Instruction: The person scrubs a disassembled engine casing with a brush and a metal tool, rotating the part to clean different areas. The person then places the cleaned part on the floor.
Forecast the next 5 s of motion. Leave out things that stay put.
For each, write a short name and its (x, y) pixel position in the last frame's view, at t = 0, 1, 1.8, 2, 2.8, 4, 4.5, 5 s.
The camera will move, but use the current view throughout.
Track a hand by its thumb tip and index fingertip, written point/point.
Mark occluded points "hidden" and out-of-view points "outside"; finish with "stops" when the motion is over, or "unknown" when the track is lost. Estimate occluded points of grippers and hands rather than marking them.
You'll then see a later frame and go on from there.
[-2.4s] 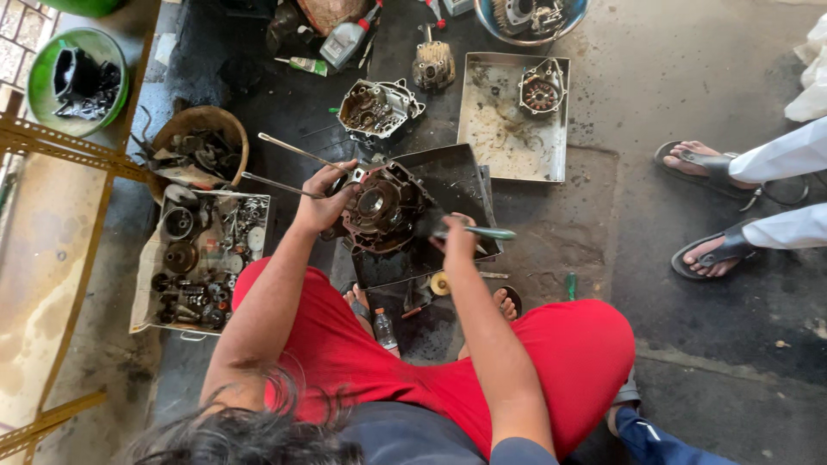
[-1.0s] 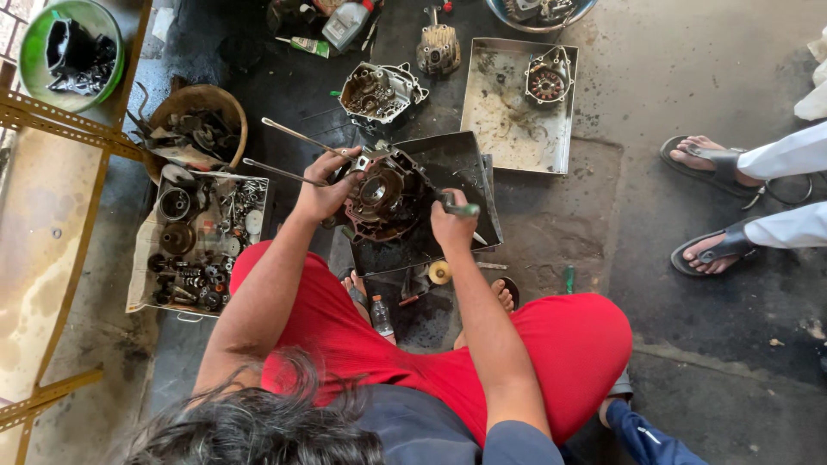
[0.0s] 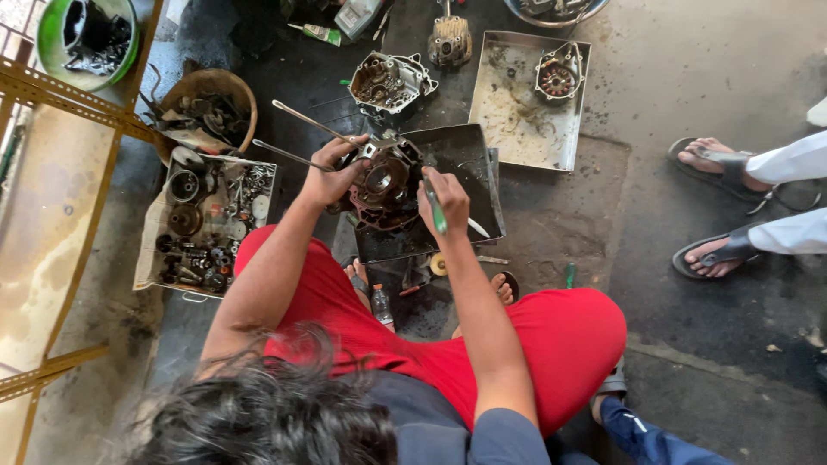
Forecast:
green-handled cleaning brush: (433, 204) (407, 183) (405, 200) (422, 189) (399, 172) (418, 188) (429, 170) (431, 198)
left hand: (367, 163)/(365, 136) (370, 161)/(366, 133) (370, 156)/(369, 132) (373, 156)/(368, 130) (379, 153)/(376, 124) (382, 158)/(382, 130) (384, 160)/(384, 132) (386, 166)/(389, 139)
right hand: (425, 183)/(426, 169) (402, 192)/(403, 175) (393, 183)/(393, 167) (408, 185)/(410, 166) (406, 167)/(400, 152) (404, 176)/(398, 158) (412, 174)/(411, 154) (419, 179)/(410, 159)

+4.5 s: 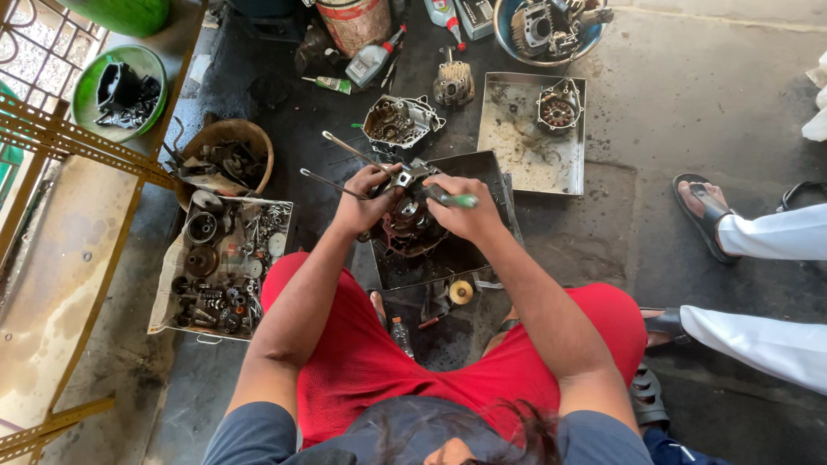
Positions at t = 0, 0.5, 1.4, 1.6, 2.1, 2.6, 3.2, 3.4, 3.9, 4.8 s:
green-handled cleaning brush: (446, 198) (448, 224) (467, 215) (466, 216) (477, 230) (472, 225) (476, 211) (478, 211) (477, 226) (460, 219)
left hand: (401, 192)/(401, 165) (404, 197)/(405, 171) (409, 203)/(408, 177) (409, 202)/(407, 178) (413, 206)/(412, 181) (410, 206)/(410, 184) (412, 206)/(415, 184) (413, 204)/(415, 181) (410, 204)/(410, 180) (397, 188)/(397, 164)
right hand: (429, 203)/(427, 184) (436, 207)/(427, 188) (448, 209)/(445, 192) (450, 207)/(446, 192) (455, 213)/(455, 196) (469, 232)/(467, 219) (461, 208)/(459, 192) (463, 210)/(462, 191) (467, 211)/(464, 193) (450, 221)/(450, 208)

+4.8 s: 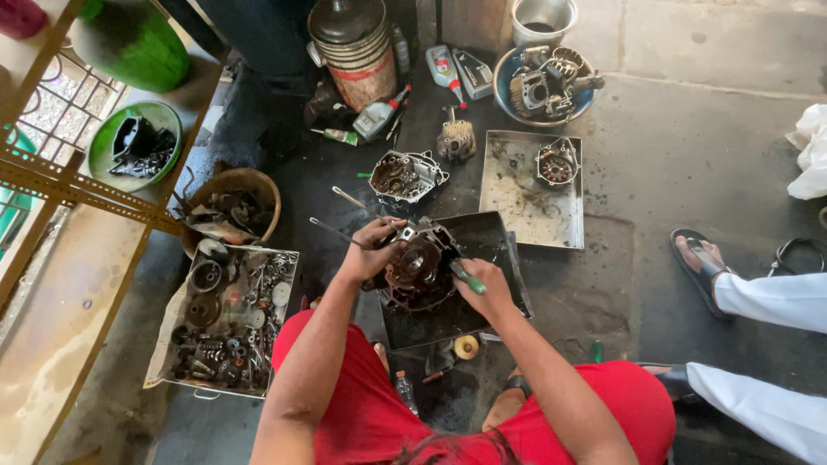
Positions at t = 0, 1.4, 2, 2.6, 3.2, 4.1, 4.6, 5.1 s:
green-handled cleaning brush: (464, 275) (462, 268) (464, 264) (477, 272) (447, 300) (441, 290) (436, 297) (433, 289)
left hand: (403, 244)/(403, 222) (408, 249)/(412, 228) (409, 250)/(410, 228) (396, 241)/(396, 226) (392, 230)/(390, 211) (394, 231)/(393, 213) stops
right hand: (454, 277)/(454, 264) (441, 254)/(442, 239) (446, 253)/(449, 237) (461, 279)/(465, 271) (444, 305)/(430, 290) (437, 286)/(433, 274) (437, 303)/(432, 292) (440, 298)/(442, 289)

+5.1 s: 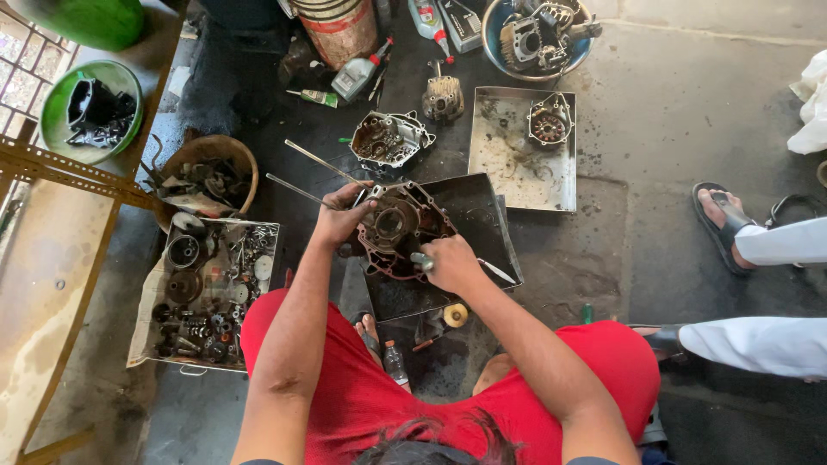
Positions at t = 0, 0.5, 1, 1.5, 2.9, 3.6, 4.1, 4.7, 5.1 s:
engine crankcase half with long studs: (399, 229) (408, 239) (413, 226) (405, 226) (391, 224) (379, 224) (377, 225) (373, 227) (378, 237)
green-handled cleaning brush: (419, 257) (495, 227) (494, 224) (449, 255) (472, 269) (472, 258) (471, 243) (466, 249) (459, 247)
left hand: (375, 202)/(373, 184) (382, 241)/(384, 218) (378, 250)/(391, 236) (374, 232)/(366, 212) (345, 203)/(306, 184) (320, 194)/(288, 186) (316, 195)/(286, 187) (318, 202)/(286, 189) (317, 211)/(286, 192)
right hand: (426, 266)/(428, 257) (470, 236)/(478, 233) (473, 231)/(482, 208) (443, 261)/(443, 240) (445, 257)/(450, 239) (453, 256)/(459, 239) (449, 244)/(455, 228) (439, 247)/(440, 227) (448, 250)/(446, 230)

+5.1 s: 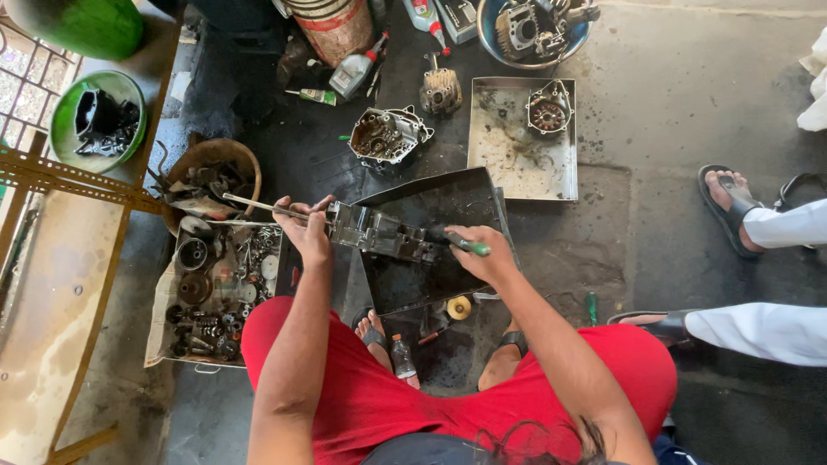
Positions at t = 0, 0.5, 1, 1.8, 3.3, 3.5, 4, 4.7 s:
engine crankcase half with long studs: (379, 234) (369, 249) (375, 237) (377, 240) (373, 236) (378, 232) (387, 234) (392, 229)
green-handled cleaning brush: (459, 242) (478, 240) (469, 244) (482, 239) (469, 253) (483, 254) (507, 246) (509, 242)
left hand: (317, 210)/(286, 193) (309, 231)/(281, 205) (327, 244)/(312, 209) (312, 228)/(309, 200) (322, 193)/(295, 194) (326, 192)/(298, 193) (341, 190)/(309, 193) (347, 186)/(313, 188)
right hand: (448, 245)/(445, 225) (460, 241)/(462, 220) (455, 249)/(456, 229) (457, 240)/(461, 224) (459, 258)/(450, 244) (459, 254)/(452, 240) (482, 246)/(476, 226) (479, 243)/(483, 223)

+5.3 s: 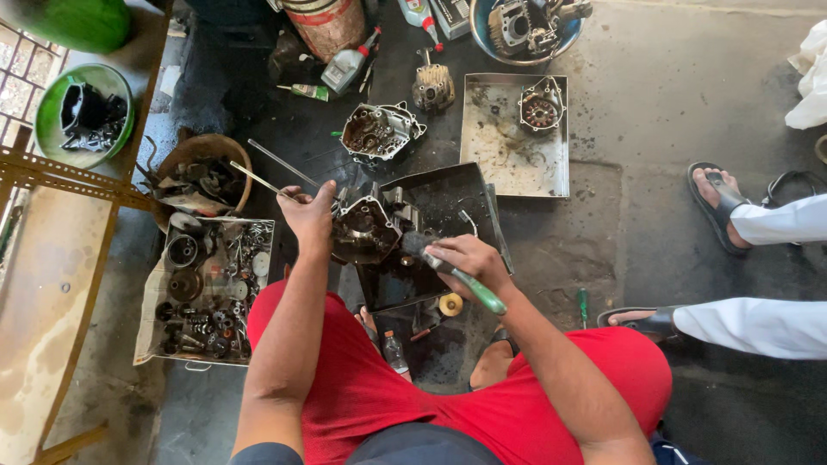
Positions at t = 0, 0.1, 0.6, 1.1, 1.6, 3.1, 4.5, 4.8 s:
green-handled cleaning brush: (454, 271) (451, 270) (447, 254) (424, 274) (434, 267) (440, 253) (486, 238) (493, 236)
left hand: (330, 181)/(298, 186) (331, 182)/(298, 187) (324, 180)/(295, 192) (320, 179)/(291, 197) (323, 179)/(294, 193) (311, 170)/(284, 189) (312, 177)/(289, 193) (317, 176)/(296, 196)
right hand: (439, 269)/(432, 248) (441, 270)/(429, 249) (437, 248)/(433, 226) (406, 246)/(420, 229) (406, 251)/(418, 235) (423, 263)/(415, 244) (474, 248)/(474, 228) (470, 243)/(474, 223)

